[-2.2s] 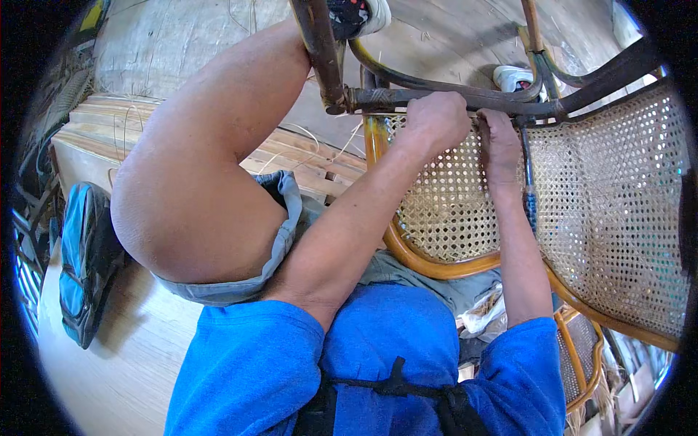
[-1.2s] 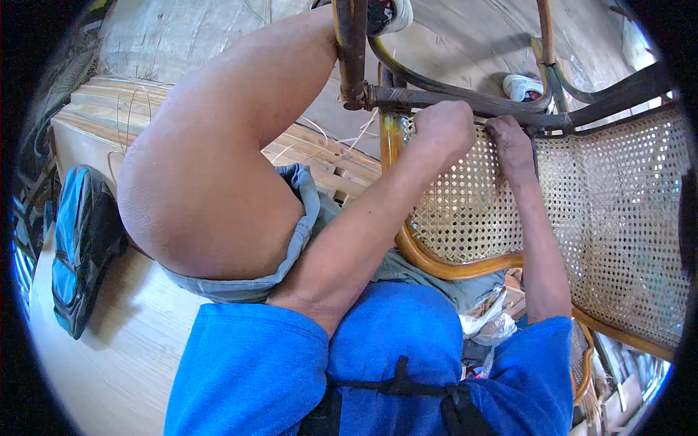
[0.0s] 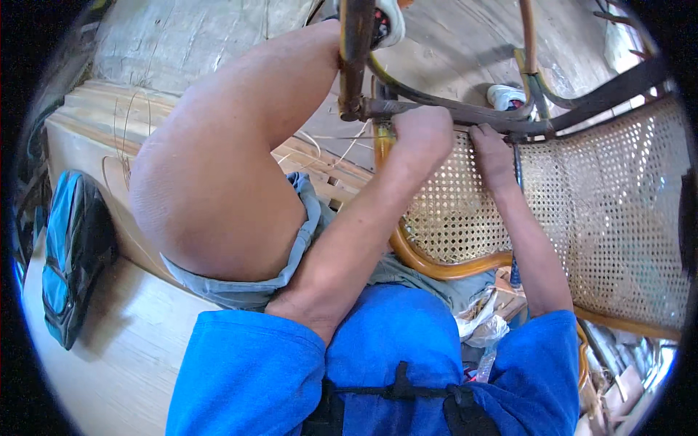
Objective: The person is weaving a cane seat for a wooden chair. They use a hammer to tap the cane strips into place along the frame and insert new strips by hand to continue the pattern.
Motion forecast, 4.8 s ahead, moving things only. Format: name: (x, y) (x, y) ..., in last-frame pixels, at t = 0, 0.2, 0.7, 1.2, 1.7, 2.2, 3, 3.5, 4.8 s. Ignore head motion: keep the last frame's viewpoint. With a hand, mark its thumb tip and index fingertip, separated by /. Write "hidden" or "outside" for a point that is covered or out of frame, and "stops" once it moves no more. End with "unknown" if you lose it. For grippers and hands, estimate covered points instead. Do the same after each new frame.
hammer with blue wrapped handle: (519, 187) (521, 194) (526, 212) (515, 206) (516, 207) (514, 201) (508, 201) (500, 206) (512, 207)
thin cane strip: (382, 137) (463, 133) (479, 136) (471, 135) (472, 135) (472, 135) (471, 134) (466, 135) hidden
left hand: (438, 129)/(433, 132) (431, 134)/(427, 136) (451, 135)/(455, 129) (446, 137)/(453, 131) (448, 136)/(453, 130) (446, 135)/(452, 133) (445, 136)/(451, 133) (444, 136)/(448, 133) (463, 136)/(459, 102)
right hand: (477, 144)/(473, 135) (493, 141)/(493, 129) (520, 202)/(511, 203) (499, 203)/(506, 204) (500, 198)/(508, 200) (496, 194)/(504, 198) (493, 187)/(496, 197) (486, 187)/(490, 197) (490, 202)/(492, 212)

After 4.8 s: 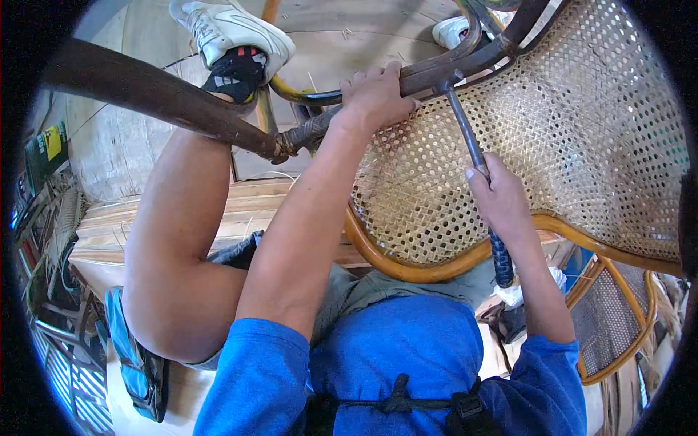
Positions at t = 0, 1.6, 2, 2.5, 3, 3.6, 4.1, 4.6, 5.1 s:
hammer with blue wrapped handle: (483, 177) (486, 167) (486, 175) (534, 209) (494, 162) (504, 141) (515, 156) stops
wooden chair with woven cane seat: (517, 98) (513, 99) (517, 100) (523, 101) (526, 100) (522, 111) (505, 114) (524, 106) (529, 100)
left hand: (413, 103)/(392, 68) (404, 109)/(391, 69) (404, 98)/(390, 61) (479, 130)/(454, 90) (447, 170)/(418, 132) (471, 228)/(462, 188) (460, 213)/(462, 195) (472, 247)/(473, 228) (480, 257)/(478, 241)
right hand: (469, 170)/(480, 177) (471, 162)/(484, 167) (471, 161)/(483, 165) (528, 206)/(532, 205) (484, 143)/(490, 145) (506, 143)/(509, 128) (532, 275)/(533, 270) (509, 272)/(512, 267) (518, 274)/(519, 272)

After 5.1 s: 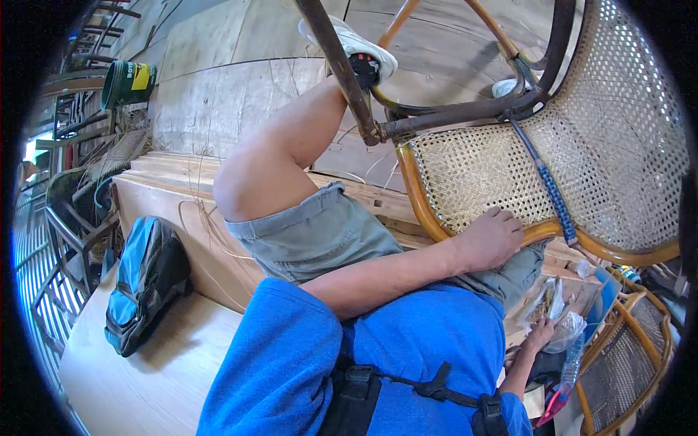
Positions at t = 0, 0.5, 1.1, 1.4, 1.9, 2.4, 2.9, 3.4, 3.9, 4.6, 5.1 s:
bunch of small wooden pegs: hidden hidden hidden (517, 223) (499, 201) (502, 208) (496, 198) (487, 164) hidden hidden hidden
left hand: (515, 251)/(513, 238) (516, 260)/(515, 251) (528, 258)/(528, 248) (520, 193)/(533, 204) (489, 173)/(506, 183) (505, 189)/(509, 182) (499, 186)/(500, 199) (481, 165)/(481, 174) (437, 129)/(432, 133) (449, 122)/(442, 124) (445, 121)/(436, 124)
right hand: (541, 317)/(541, 318) (543, 318)/(542, 316) (567, 308)/(568, 304) (520, 232)/(521, 223) (498, 213)/(499, 199) (509, 216)/(508, 206) (527, 192)/(524, 190) (491, 162)/(488, 158) (490, 128)/(488, 123) (486, 124)/(484, 118) (480, 125)/(476, 119)

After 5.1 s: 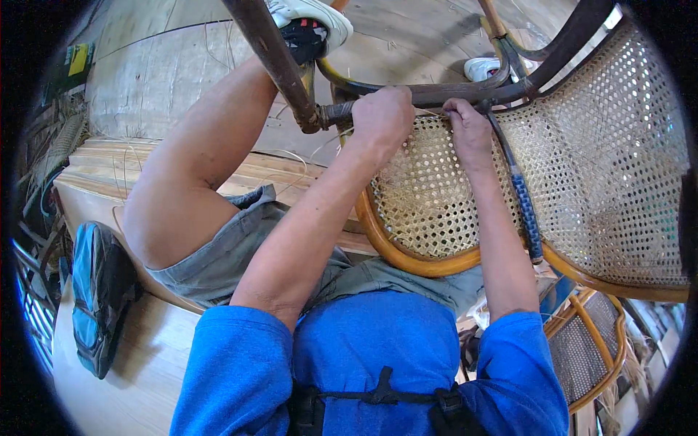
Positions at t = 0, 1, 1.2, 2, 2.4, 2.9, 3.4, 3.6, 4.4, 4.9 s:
hammer with blue wrapped handle: (518, 181) (518, 181) (518, 181) (518, 181) (518, 181) (520, 173) (495, 174) (492, 167) (483, 180) (485, 172)
left hand: (408, 104)/(396, 106) (423, 113)/(414, 118) (424, 116)/(419, 120) (412, 118)/(404, 123) (398, 111)/(389, 116) (409, 113)/(393, 115) stops
right hand: (450, 112)/(446, 104) (443, 114)/(442, 103) (443, 120)/(439, 109) (447, 122)/(437, 111) (451, 116)/(445, 107) (510, 167)/(520, 158) (482, 163)/(493, 167) (478, 157)/(491, 165) (470, 162)/(481, 171) (474, 156)/(483, 169)

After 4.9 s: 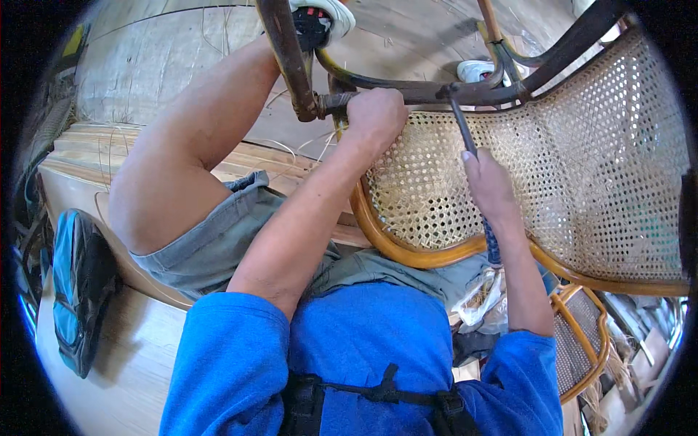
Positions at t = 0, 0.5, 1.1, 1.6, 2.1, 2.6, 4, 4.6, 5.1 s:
hammer with blue wrapped handle: (476, 169) (505, 180) stops
metal shears with dark handles: hidden hidden hidden (461, 358) hidden hidden (476, 301) (472, 306) (454, 322)
bunch of small wooden pegs: hidden (430, 112) (444, 161) (434, 176) (467, 190) hidden (482, 258) (474, 256) (482, 253)
left hand: (403, 110)/(386, 112) (403, 55)/(452, 100) (392, 92)/(470, 143) (435, 120)/(465, 162) (470, 186)/(469, 182) (474, 205)/(466, 209) (480, 262)/(474, 265) (471, 263)/(465, 263) (476, 259)/(475, 254)
right hand: (466, 153)/(473, 166) (494, 161)/(503, 154) (476, 173)/(481, 158) (474, 179)/(475, 170) (473, 196)/(466, 193) (452, 299)/(453, 297) (474, 277)/(469, 269) (481, 280)/(471, 283) (475, 272)/(475, 263)

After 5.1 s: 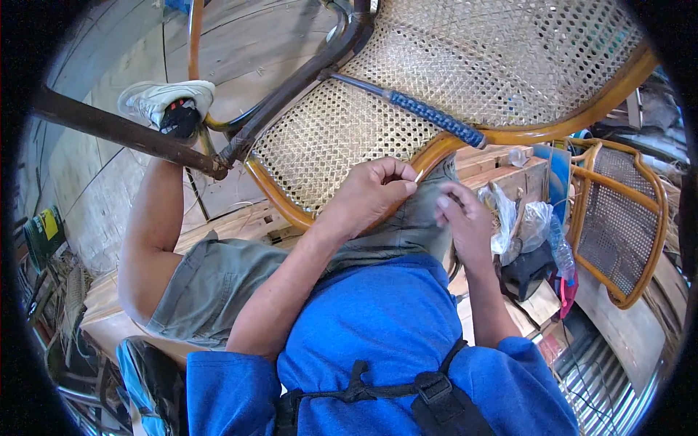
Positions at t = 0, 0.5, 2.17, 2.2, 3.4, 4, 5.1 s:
hammer with blue wrapped handle: (404, 101) (404, 101) (404, 101) (404, 101) (404, 101) hidden (387, 103)
thin cane strip: hidden hidden (296, 104) (296, 105) (255, 151) (255, 161) (298, 103)
left hand: (414, 187)/(413, 184) (326, 131)/(323, 131) (279, 110)/(278, 119) (279, 110)/(278, 119) (292, 113)/(295, 122) (284, 116)/(286, 125) (284, 114)/(276, 125)
right hand: (440, 200)/(438, 191) (378, 118)/(373, 117) (308, 97)/(304, 94) (308, 97)/(305, 94) (314, 99)/(308, 99) (316, 97)/(306, 97) (380, 112)/(388, 99)

